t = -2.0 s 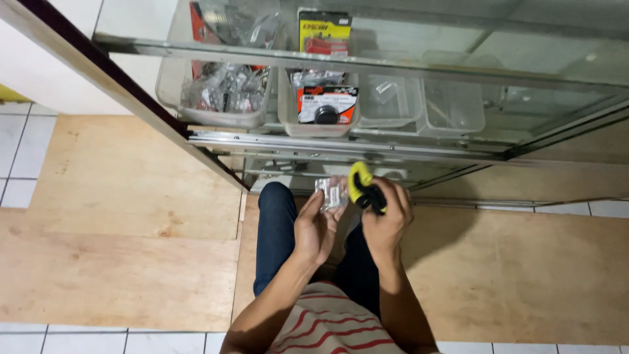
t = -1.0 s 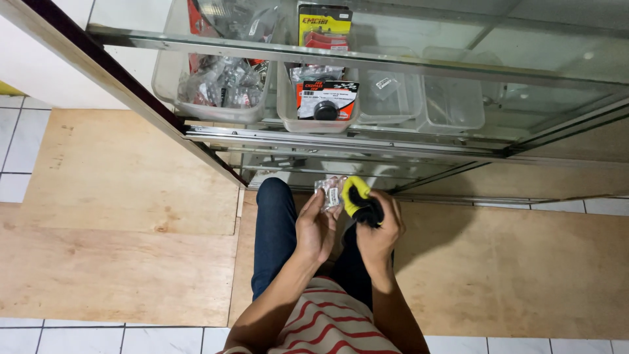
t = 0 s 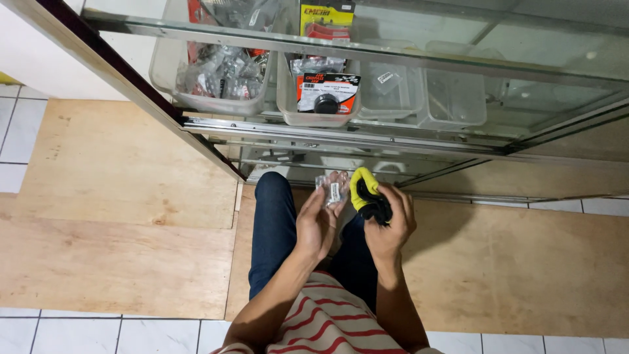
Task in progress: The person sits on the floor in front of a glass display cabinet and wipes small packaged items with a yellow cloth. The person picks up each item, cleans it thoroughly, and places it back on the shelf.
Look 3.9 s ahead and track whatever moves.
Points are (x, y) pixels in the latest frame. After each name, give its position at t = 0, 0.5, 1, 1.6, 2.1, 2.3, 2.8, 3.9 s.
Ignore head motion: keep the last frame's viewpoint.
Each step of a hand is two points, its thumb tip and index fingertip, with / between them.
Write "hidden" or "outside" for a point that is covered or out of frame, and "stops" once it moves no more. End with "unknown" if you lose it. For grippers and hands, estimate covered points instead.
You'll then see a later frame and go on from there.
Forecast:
yellow and black cloth: (369, 196) (342, 208) (354, 206) (372, 196) (355, 201) (369, 196) (347, 205) (370, 207)
left hand: (322, 190)/(336, 176) (320, 193)/(334, 184) (324, 193)/(340, 182) (318, 187)/(335, 177) (321, 186)/(337, 176) (316, 182)/(333, 172) (320, 187)/(338, 177) (326, 194)/(346, 184)
right hand: (373, 203)/(379, 186) (354, 220)/(348, 197) (363, 207)/(368, 187) (375, 206)/(381, 185) (365, 212)/(364, 190) (371, 207)/(377, 186) (356, 216)/(357, 194) (374, 214)/(378, 199)

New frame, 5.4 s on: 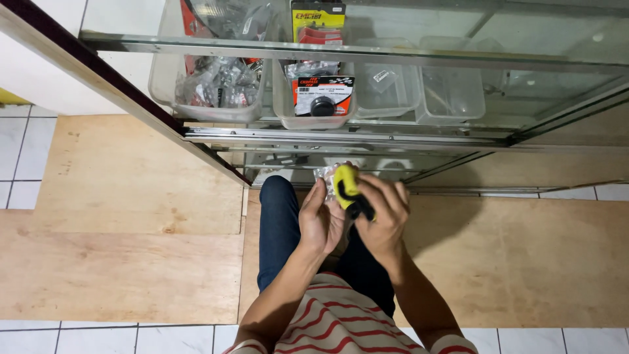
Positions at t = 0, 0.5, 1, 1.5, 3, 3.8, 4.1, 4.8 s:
yellow and black cloth: (350, 192) (349, 205) (379, 175) (351, 195) (352, 191) (345, 200) (384, 174) (349, 196)
small clear plastic parts packet: (327, 180) (340, 167) (337, 175) (327, 181) (331, 176) (333, 171) (341, 182) (330, 180)
left hand: (320, 180)/(344, 167) (324, 174)/(349, 161) (321, 176)/(343, 160) (325, 182)/(345, 166) (334, 181)/(350, 169) (329, 182)/(350, 169) stops
right hand: (353, 195)/(358, 181) (365, 207)/(363, 186) (388, 185)/(388, 164) (362, 205)/(358, 185) (363, 192)/(362, 179) (356, 203)/(353, 186) (391, 186)/(394, 165) (357, 197)/(360, 184)

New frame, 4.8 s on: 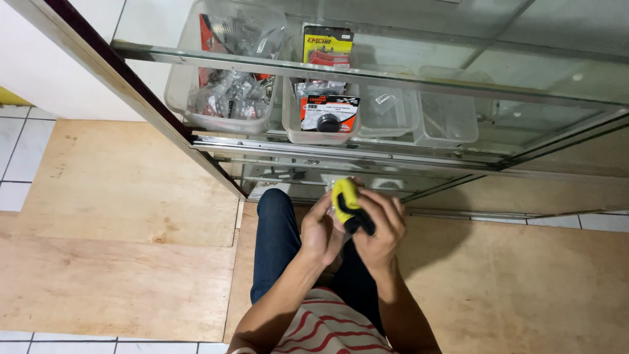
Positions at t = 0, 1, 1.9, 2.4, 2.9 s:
yellow and black cloth: (350, 206) (360, 204) (369, 188) (346, 205) (361, 211)
left hand: (329, 194)/(350, 183) (327, 198)/(337, 198) (331, 193)/(345, 184) (335, 196)/(351, 182) (327, 192)/(341, 182)
right hand: (357, 208)/(360, 196) (369, 210)/(369, 191) (379, 199)/(379, 180) (357, 214)/(357, 194) (358, 212)/(374, 201)

